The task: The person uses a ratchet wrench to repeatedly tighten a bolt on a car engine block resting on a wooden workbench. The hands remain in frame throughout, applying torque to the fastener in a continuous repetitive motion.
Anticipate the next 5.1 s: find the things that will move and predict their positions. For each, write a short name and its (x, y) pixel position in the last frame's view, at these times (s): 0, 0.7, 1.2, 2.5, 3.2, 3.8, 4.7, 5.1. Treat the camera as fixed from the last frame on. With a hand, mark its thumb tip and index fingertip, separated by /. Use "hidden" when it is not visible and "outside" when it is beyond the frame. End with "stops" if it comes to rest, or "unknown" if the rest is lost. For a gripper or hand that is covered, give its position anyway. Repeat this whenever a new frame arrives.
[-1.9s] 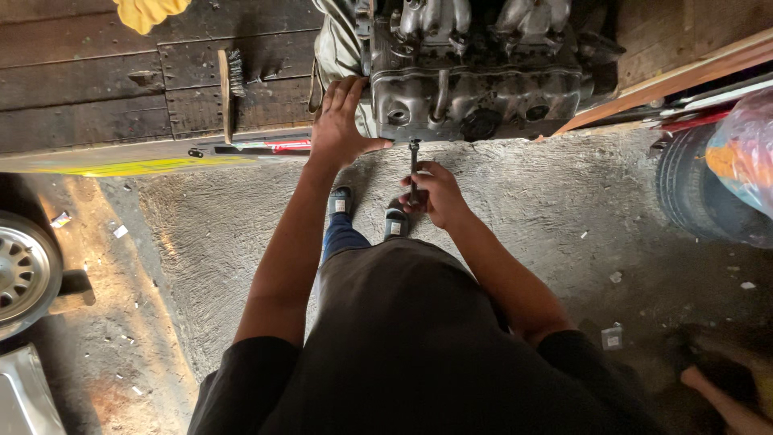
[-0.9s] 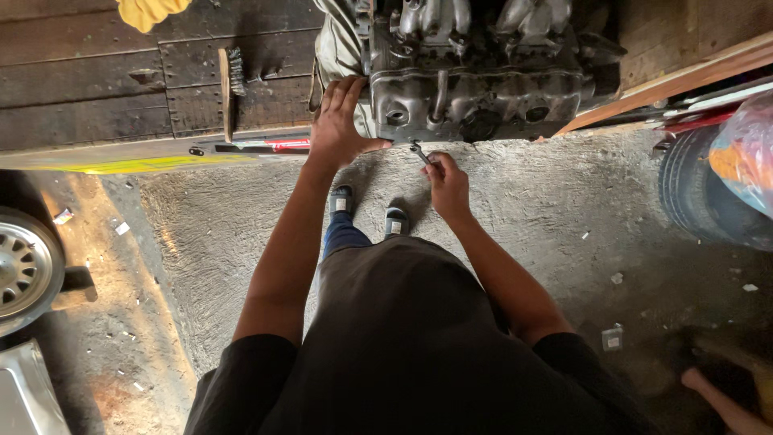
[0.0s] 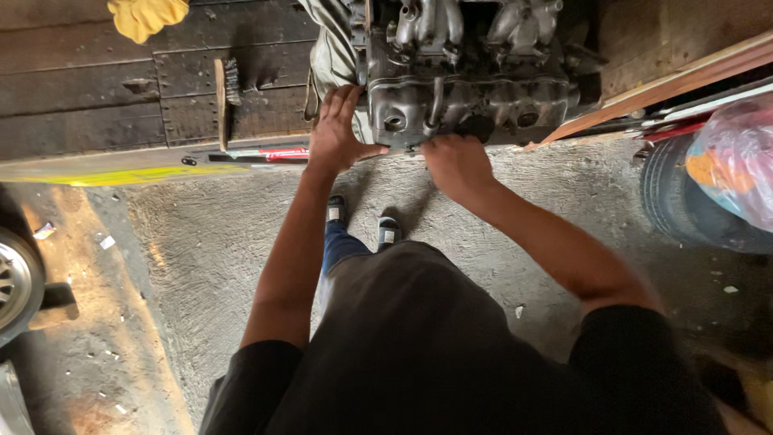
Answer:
metal wrench: (425, 149) (416, 178) (410, 180) (437, 184) (417, 183) (417, 182) (442, 176) (441, 184)
right hand: (435, 156)/(433, 156) (419, 182)/(419, 184) (411, 179)/(409, 181) (441, 184)/(436, 182) (423, 185)/(417, 188) (422, 178)/(416, 182) (443, 182)/(442, 179) (446, 183)/(443, 183)

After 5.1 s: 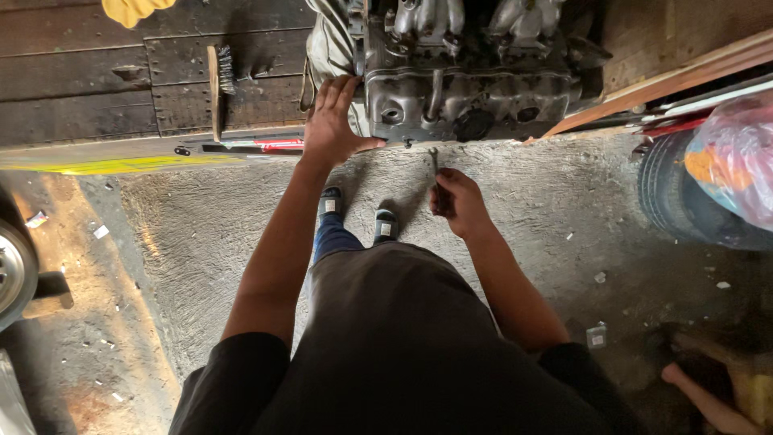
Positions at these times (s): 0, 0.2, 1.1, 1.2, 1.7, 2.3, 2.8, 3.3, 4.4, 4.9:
metal wrench: (436, 176) (423, 176) (418, 170) (418, 170) (419, 170) (421, 166) (423, 179) (420, 168) stops
right hand: (441, 176)/(437, 176) (426, 175)/(424, 178) (423, 172)/(416, 176) (423, 171)/(416, 175) (423, 168)/(415, 172) (417, 172)/(424, 162) (427, 178)/(421, 175) (427, 169)/(418, 167) (423, 162)/(415, 162) (412, 165)/(424, 155)

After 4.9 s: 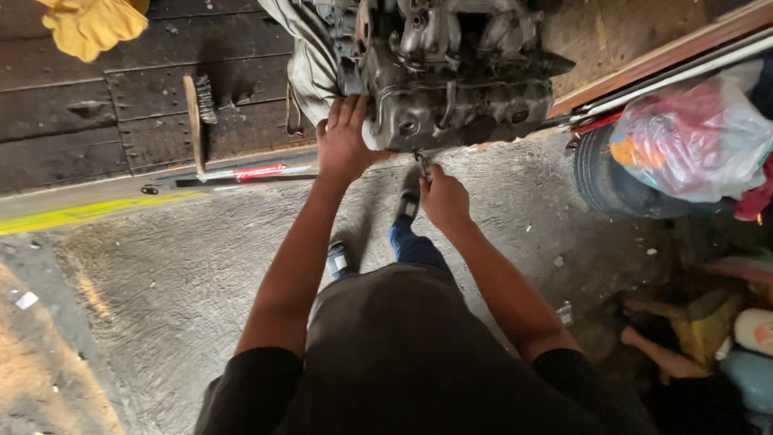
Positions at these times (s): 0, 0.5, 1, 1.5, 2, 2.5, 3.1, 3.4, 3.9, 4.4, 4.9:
right hand: (421, 177)/(429, 167) (438, 179)/(434, 186) (436, 178)/(429, 182) (436, 171)/(429, 177) (436, 170)/(429, 178) (433, 170)/(429, 178) (433, 177)/(430, 176) (432, 176)/(429, 173) stops

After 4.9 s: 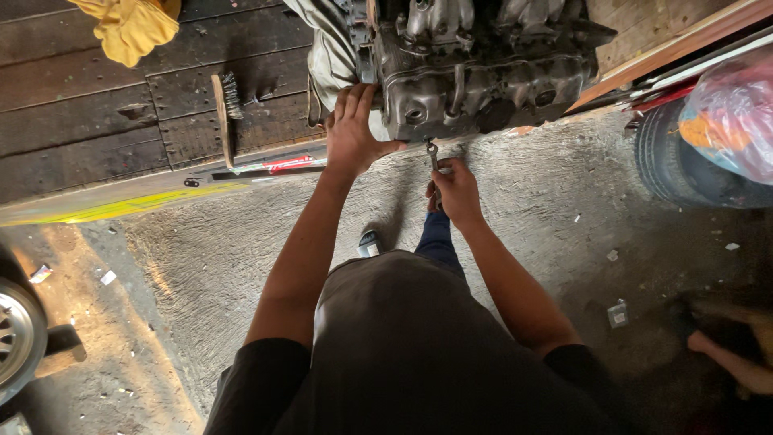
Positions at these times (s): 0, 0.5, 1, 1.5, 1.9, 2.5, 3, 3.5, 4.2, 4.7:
metal wrench: (435, 169) (439, 168) (442, 169) (438, 170) (438, 170) (440, 176) (431, 171) (430, 173) (435, 172) (454, 145)
right hand: (434, 172)/(434, 168) (435, 176)/(438, 173) (440, 174)/(443, 166) (434, 177)/(438, 176) (434, 174)/(439, 168) (442, 179)/(439, 175) (432, 175)/(429, 171) (434, 174)/(428, 170) (432, 176)/(433, 169) (462, 157)/(457, 146)

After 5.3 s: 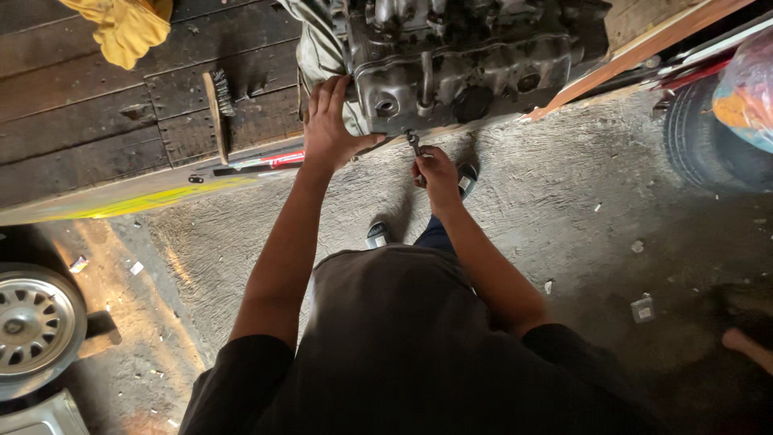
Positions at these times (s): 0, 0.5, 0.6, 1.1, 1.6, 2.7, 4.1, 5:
metal wrench: (418, 155) (417, 157) (418, 157) (426, 144) (428, 135) (420, 157) (427, 169) (422, 161)
right hand: (418, 159)/(415, 154) (417, 160)/(414, 155) (418, 160)/(415, 156) (432, 149)/(430, 139) (441, 140)/(432, 132) (421, 160)/(421, 155) (428, 171)/(426, 165) (422, 164)/(422, 157)

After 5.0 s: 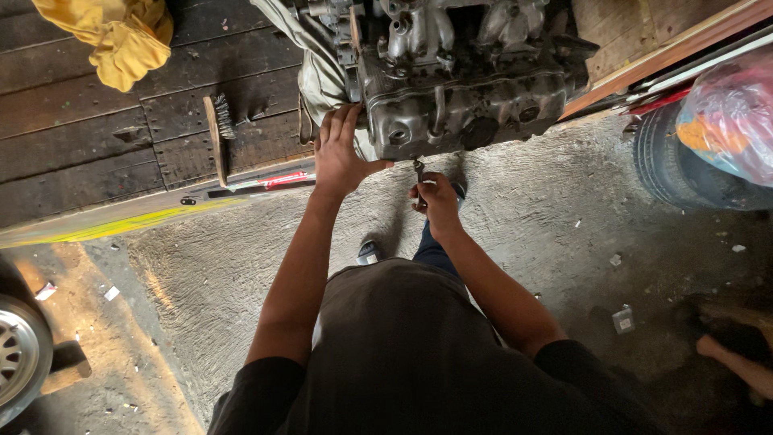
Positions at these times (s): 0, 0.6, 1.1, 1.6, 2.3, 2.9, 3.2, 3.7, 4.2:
metal wrench: (420, 182) (431, 172) (433, 166) (438, 166) (422, 184) (425, 181) (438, 170) (450, 175) (425, 189)
right hand: (421, 185)/(420, 178) (431, 175)/(431, 168) (445, 170)/(439, 163) (447, 172)/(440, 162) (422, 189)/(422, 178) (423, 184)/(422, 178) (443, 175)/(443, 167) (450, 181)/(445, 180) (430, 193)/(423, 191)

